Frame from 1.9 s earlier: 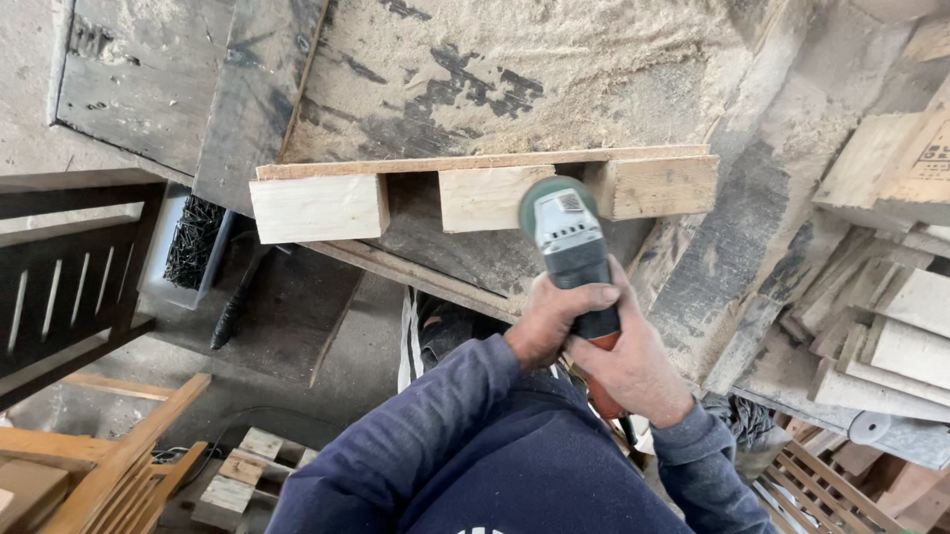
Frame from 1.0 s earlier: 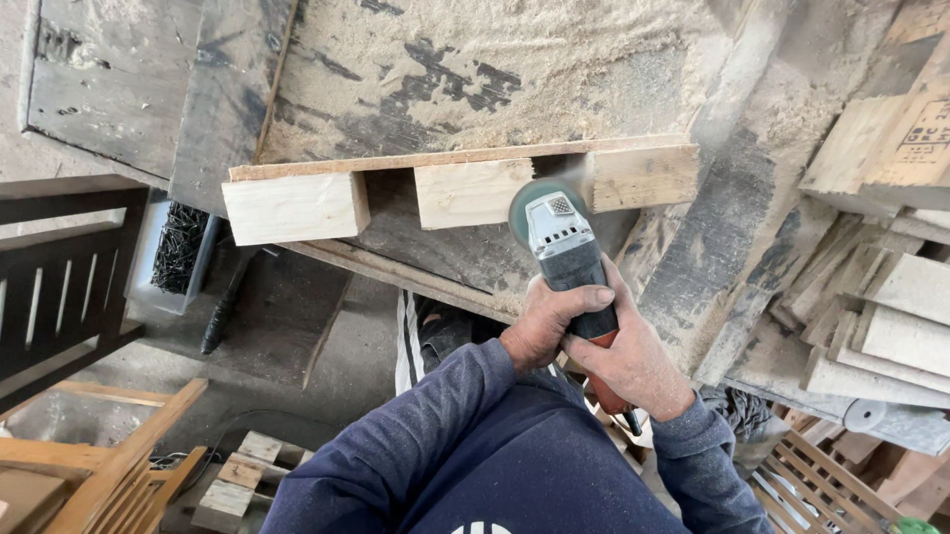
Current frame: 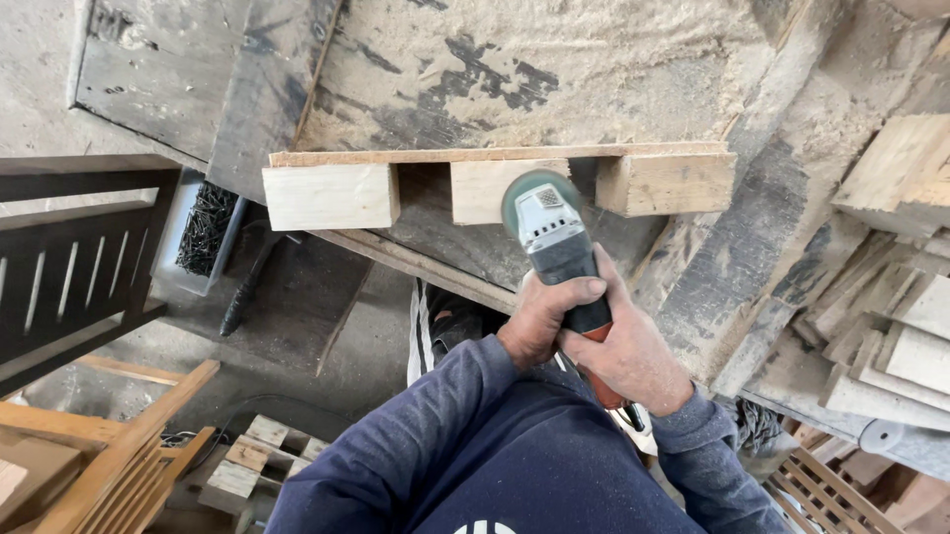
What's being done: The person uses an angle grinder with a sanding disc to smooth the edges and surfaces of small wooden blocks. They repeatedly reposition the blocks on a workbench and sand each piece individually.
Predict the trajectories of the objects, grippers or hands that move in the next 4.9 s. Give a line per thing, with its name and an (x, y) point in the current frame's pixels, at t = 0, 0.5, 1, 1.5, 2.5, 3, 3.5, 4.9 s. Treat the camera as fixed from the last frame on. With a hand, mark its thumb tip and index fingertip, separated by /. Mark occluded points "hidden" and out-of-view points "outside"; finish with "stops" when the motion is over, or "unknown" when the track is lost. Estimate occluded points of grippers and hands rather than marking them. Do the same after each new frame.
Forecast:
angle grinder with green sanding disc: (567, 268) (598, 264) (520, 247) (586, 242) (589, 264) (558, 262) (582, 252) (514, 257)
left hand: (594, 285)/(597, 263) (628, 293)/(626, 272) (547, 258)/(552, 243) (616, 255)/(615, 239) (626, 286)/(621, 266) (593, 274)/(587, 254) (613, 274)/(613, 259) (541, 277)/(544, 265)
right hand: (564, 339)/(604, 244) (583, 338)/(636, 244) (522, 320)/(553, 217) (578, 314)/(623, 219) (580, 335)/(615, 244) (554, 330)/(588, 235) (570, 320)/(600, 248) (501, 324)/(533, 237)

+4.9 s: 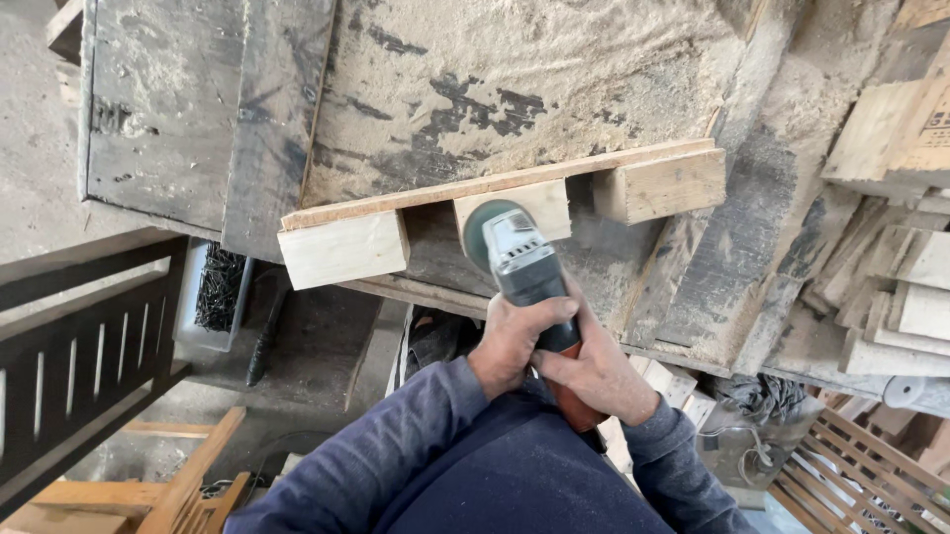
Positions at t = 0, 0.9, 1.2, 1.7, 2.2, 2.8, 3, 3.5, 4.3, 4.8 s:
angle grinder with green sanding disc: (536, 289) (509, 291) (519, 344) (634, 313) (582, 308) (588, 299) (571, 305) (530, 333) (672, 275) (669, 255)
left hand: (565, 307)/(566, 293) (541, 302)/(539, 285) (553, 353)/(550, 329) (672, 333)/(668, 311) (619, 325)/(606, 304) (623, 309)/(608, 287) (606, 317)/(595, 301) (564, 341)/(554, 321) (706, 294)/(696, 279) (704, 278)/(694, 263)
right hand: (532, 357)/(552, 266) (524, 366)/(528, 267) (539, 412)/(538, 309) (630, 379)/(650, 300) (602, 385)/(604, 281) (598, 366)/(608, 270) (590, 375)/(589, 280) (567, 403)/(549, 306) (670, 345)/(698, 260) (675, 326)/(700, 240)

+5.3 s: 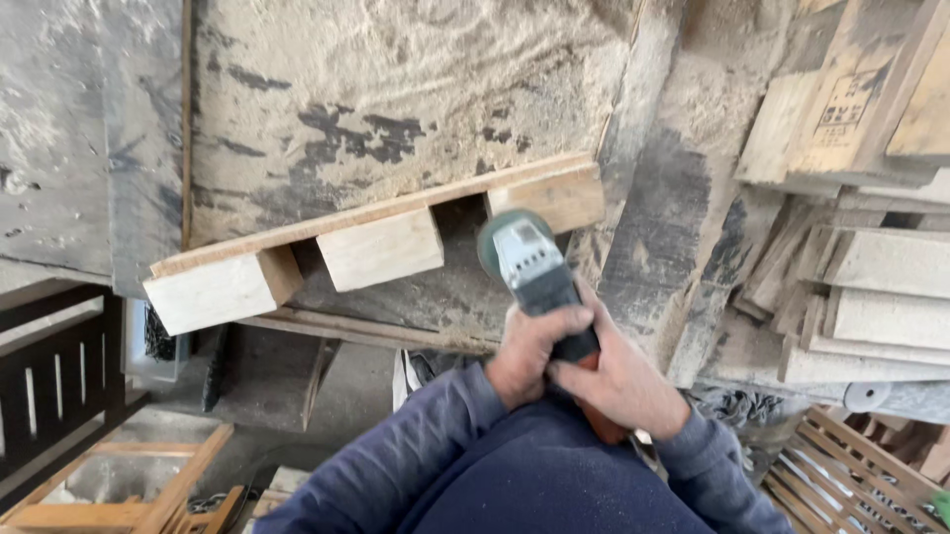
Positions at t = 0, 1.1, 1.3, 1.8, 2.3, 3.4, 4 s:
angle grinder with green sanding disc: (549, 298) (570, 297) (568, 271) (581, 283) (592, 277) (589, 269) (577, 301)
left hand: (586, 307)/(581, 286) (599, 301)/(600, 283) (601, 296)/(601, 284) (611, 296)/(610, 277) (629, 288)/(625, 267) (622, 286)/(622, 272) (609, 317)/(609, 303)
right hand: (552, 367)/(570, 263) (565, 356)/(593, 255) (568, 346)/(601, 258) (576, 348)/(604, 253) (584, 337)/(619, 249) (582, 337)/(619, 249) (573, 365)/(607, 272)

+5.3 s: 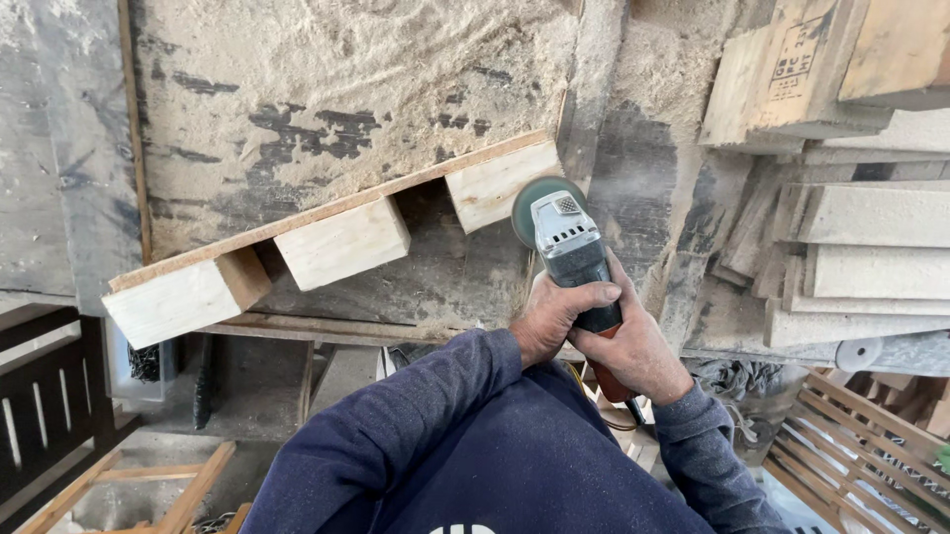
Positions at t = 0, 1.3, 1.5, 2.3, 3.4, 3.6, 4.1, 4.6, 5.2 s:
angle grinder with green sanding disc: (579, 273) (562, 265) (576, 258) (617, 232) (586, 219) (593, 247) (595, 242) (562, 259) (586, 265)
left hand: (612, 290)/(610, 269) (595, 283)/(593, 264) (607, 274)/(607, 256) (646, 253)/(651, 238) (620, 236)/(616, 223) (627, 267)/(623, 252) (631, 257)/(629, 244) (597, 271)/(595, 256) (617, 280)/(614, 267)
right hand: (572, 334)/(610, 251) (560, 331)/(596, 238) (571, 322)/(612, 233) (602, 299)/(646, 231) (581, 287)/(620, 203) (582, 311)/(624, 227) (584, 309)/(617, 239) (556, 322)/(588, 233) (576, 329)/(609, 251)

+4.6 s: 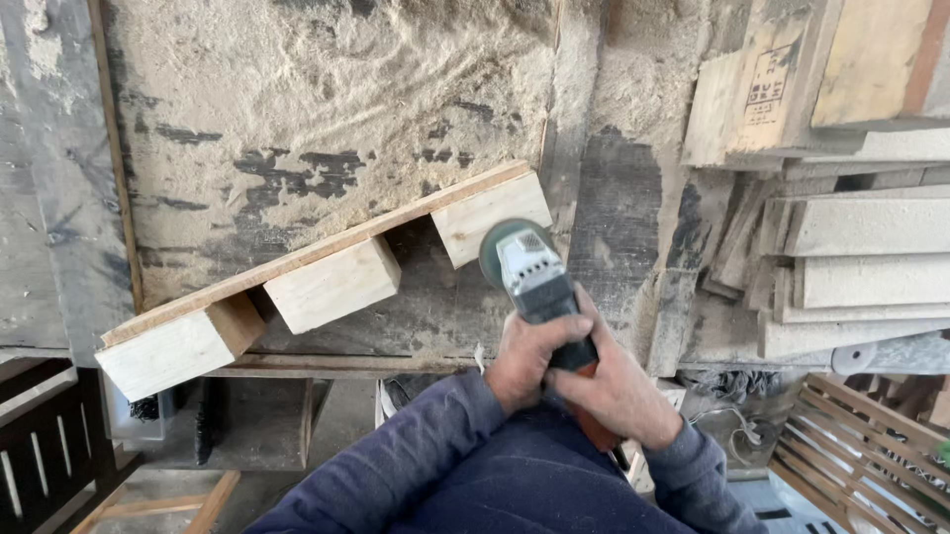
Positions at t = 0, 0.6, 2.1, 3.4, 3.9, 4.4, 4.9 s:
angle grinder with green sanding disc: (548, 307) (573, 309) (544, 302) (508, 395) (518, 406) (542, 408) (519, 389)
wooden slat with three attached blocks: (330, 279) (330, 279) (330, 279) (330, 279) (330, 279) (342, 258) (169, 225)
left hand: (583, 321)/(581, 302) (604, 327)/(602, 311) (574, 334)/(578, 319) (524, 445)/(530, 407) (436, 443)/(425, 364) (353, 310)/(318, 226) (55, 243)/(119, 196)
right hand: (545, 372)/(574, 277) (566, 376)/(597, 292) (540, 382)/(567, 293) (464, 445)/(490, 396) (484, 430)/(514, 384) (506, 441)/(515, 399) (492, 423)/(507, 376)

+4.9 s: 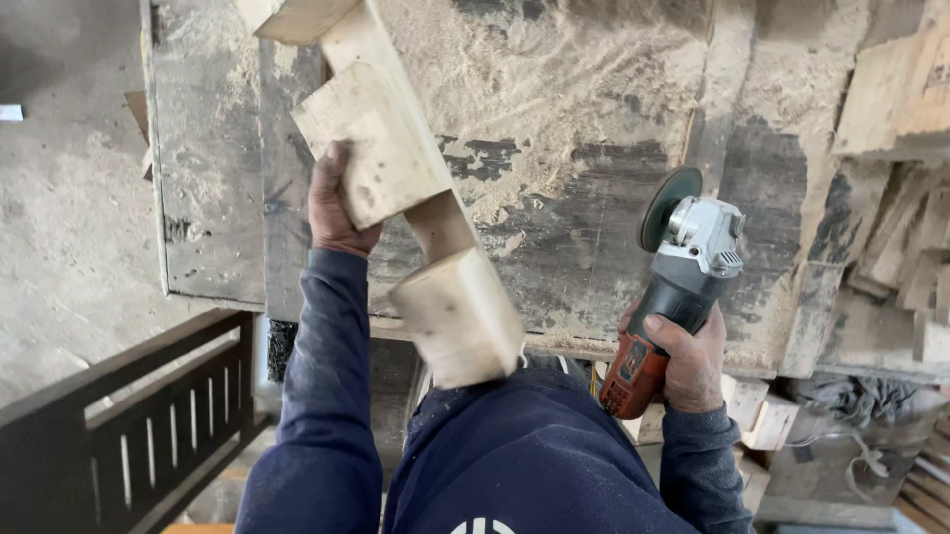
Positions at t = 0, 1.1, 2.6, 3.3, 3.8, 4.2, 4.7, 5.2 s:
angle grinder with green sanding disc: (675, 292) (631, 284) (701, 301) (587, 322) (483, 356) (382, 380) (380, 375) (423, 359)
wooden slat with three attached blocks: (383, 156) (439, 120) (476, 230) (446, 255) stops
left hand: (331, 144)/(357, 129) (434, 163)/(383, 90) (511, 257)/(490, 181) (590, 377)/(588, 337) (507, 361)/(503, 337) (405, 378)/(408, 363) (400, 372)/(405, 357) (448, 359)/(450, 346)
right hand: (651, 318)/(659, 287) (602, 313)/(618, 279) (663, 322)/(675, 299) (577, 360)/(592, 298) (494, 398)/(492, 335) (408, 428)/(400, 350) (409, 424)/(394, 345) (450, 413)/(440, 338)

